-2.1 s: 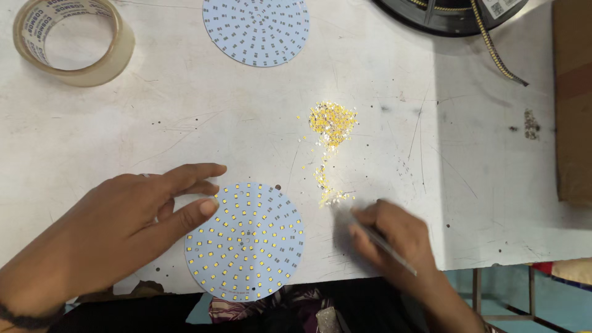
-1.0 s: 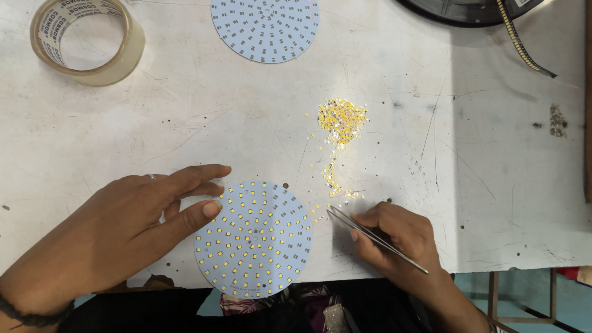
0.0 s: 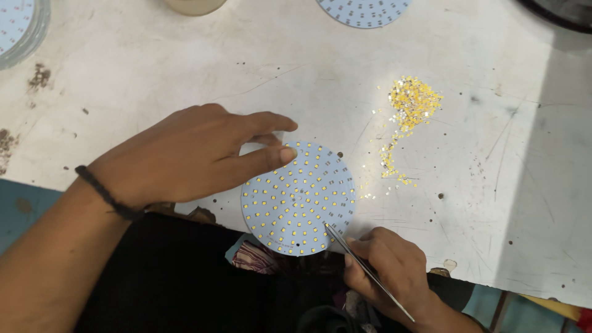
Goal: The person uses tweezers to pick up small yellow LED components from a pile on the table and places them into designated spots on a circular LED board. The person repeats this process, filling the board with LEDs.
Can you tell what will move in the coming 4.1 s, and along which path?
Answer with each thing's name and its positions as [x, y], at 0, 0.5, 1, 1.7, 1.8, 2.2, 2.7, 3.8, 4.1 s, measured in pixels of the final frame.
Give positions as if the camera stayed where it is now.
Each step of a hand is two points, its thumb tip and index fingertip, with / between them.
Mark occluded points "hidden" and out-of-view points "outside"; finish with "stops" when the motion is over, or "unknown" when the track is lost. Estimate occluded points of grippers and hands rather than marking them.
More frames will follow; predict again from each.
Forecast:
metal tweezers: [369, 272] [397, 266] [401, 228] [408, 227] [408, 230] [408, 226] [410, 225] [406, 250] [408, 225]
right hand: [345, 257]/[353, 244] [361, 244]/[372, 230] [377, 216]/[388, 199] [385, 213]/[394, 200] [381, 215]/[392, 203] [383, 213]/[394, 198] [384, 211]/[393, 196] [368, 234]/[375, 222] [379, 216]/[390, 202]

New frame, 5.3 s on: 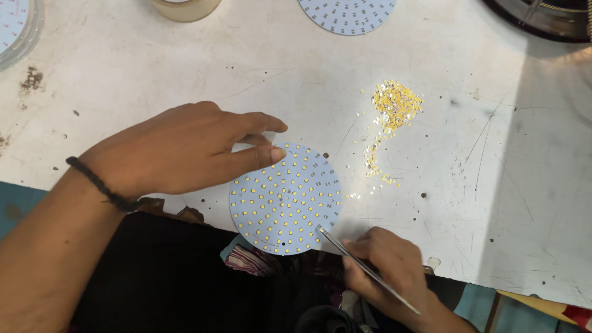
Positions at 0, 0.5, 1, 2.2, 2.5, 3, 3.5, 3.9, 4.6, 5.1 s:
metal tweezers: [369, 271] [369, 262] [392, 229] [396, 227] [400, 240] [372, 273] [448, 214] [444, 222] stops
left hand: [280, 156]/[276, 127] [278, 150]/[278, 125] [279, 153]/[277, 126] [277, 157]/[277, 129] [278, 155]/[277, 125] [278, 155]/[276, 124] [276, 149]/[270, 125] [268, 150]/[268, 122] [266, 152]/[266, 122] [264, 154]/[265, 123]
right hand: [344, 258]/[350, 246] [345, 250]/[350, 238] [366, 223]/[374, 207] [371, 218]/[378, 204] [372, 229]/[378, 220] [348, 258]/[355, 247] [426, 195]/[432, 191] [419, 206]/[428, 199] [413, 212]/[421, 204] [415, 208]/[425, 199]

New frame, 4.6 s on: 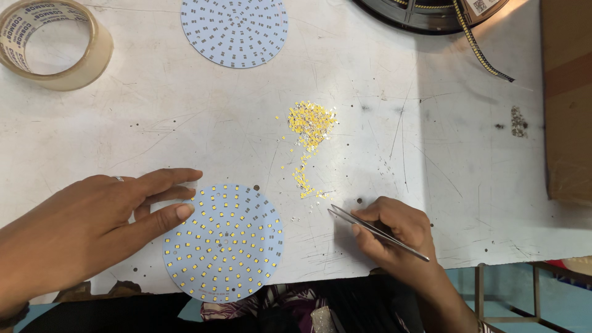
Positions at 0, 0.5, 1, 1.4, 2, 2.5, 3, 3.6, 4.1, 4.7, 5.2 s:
metal tweezers: [379, 233] [379, 230] [379, 236] [329, 290] [362, 195] [369, 232] [355, 228] [339, 278] [331, 270] [340, 291] [336, 284]
left hand: [189, 209]/[188, 174] [188, 211]/[188, 175] [195, 211]/[198, 178] [198, 211]/[202, 176] [192, 209]/[196, 175] [203, 209]/[204, 177] [205, 213]/[202, 184] [212, 211]/[216, 171] [214, 210]/[219, 175] [209, 212]/[211, 174] [211, 211]/[209, 176]
right hand: [352, 225]/[358, 215] [353, 221]/[360, 210] [356, 227]/[360, 219] [307, 282]/[306, 269] [344, 192]/[349, 177] [342, 224]/[348, 216] [328, 220]/[335, 210] [314, 275]/[314, 261] [309, 273]/[309, 259] [317, 284]/[320, 271] [313, 278]/[314, 265]

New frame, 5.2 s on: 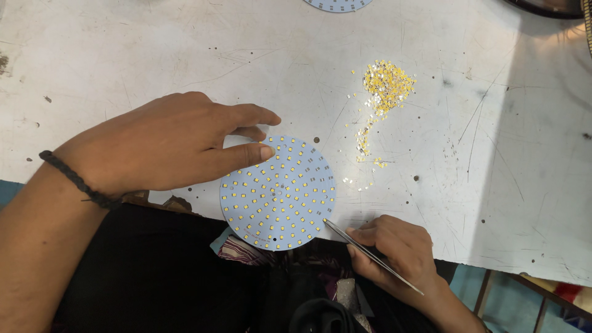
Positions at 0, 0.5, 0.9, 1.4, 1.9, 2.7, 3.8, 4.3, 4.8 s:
metal tweezers: [374, 257] [423, 222] [414, 220] [420, 219] [375, 250] [432, 199] [386, 246] [385, 240] [413, 216]
left hand: [271, 154]/[269, 119] [261, 149]/[260, 119] [257, 147]/[254, 122] [256, 148]/[254, 122] [266, 150]/[267, 114] [262, 148]/[261, 115] [267, 152]/[272, 114] [273, 151]/[278, 113] [257, 126]/[260, 77]
right hand: [349, 246]/[354, 233] [396, 209]/[403, 201] [387, 211]/[397, 198] [391, 207]/[401, 196] [351, 243]/[355, 229] [408, 183]/[414, 177] [361, 241]/[366, 228] [360, 235]/[366, 225] [385, 205]/[388, 201]

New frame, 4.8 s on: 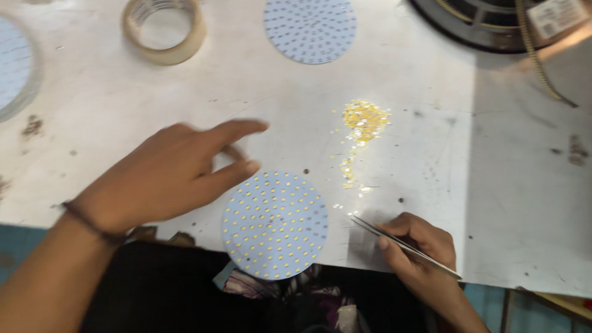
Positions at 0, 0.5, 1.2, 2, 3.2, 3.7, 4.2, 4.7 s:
metal tweezers: [406, 247] [401, 227] [401, 227] [403, 231] [363, 284] [411, 243] [432, 237] [418, 237]
left hand: [258, 173]/[260, 133] [257, 190]/[270, 152] [254, 194]/[265, 159] [254, 195]/[265, 160] [270, 199]/[280, 157] [266, 198]/[281, 158] [253, 198]/[268, 162] [261, 199]/[275, 159]
right hand: [379, 238]/[381, 233] [377, 218]/[383, 209] [378, 217]/[383, 207] [379, 223]/[383, 213] [338, 275]/[342, 261] [383, 230]/[385, 222] [402, 224]/[409, 220] [394, 228]/[401, 218]

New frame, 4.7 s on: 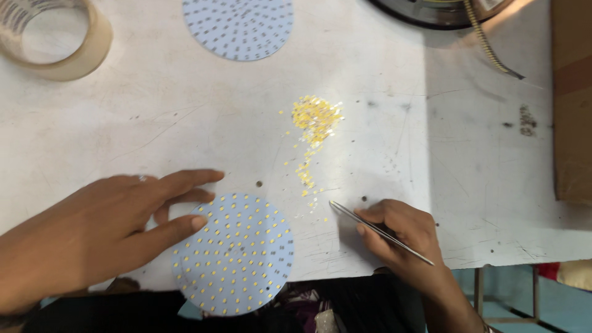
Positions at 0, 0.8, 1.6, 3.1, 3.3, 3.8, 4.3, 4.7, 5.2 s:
metal tweezers: [381, 233] [339, 279] [374, 215] [324, 262] [324, 262] [349, 245] [340, 224] [343, 225] [352, 216]
right hand: [357, 226]/[363, 216] [312, 280]/[312, 266] [350, 208]/[353, 197] [304, 269]/[299, 251] [301, 269]/[297, 251] [325, 250]/[324, 236] [327, 243]/[316, 226] [325, 236]/[318, 225] [332, 229]/[328, 218]

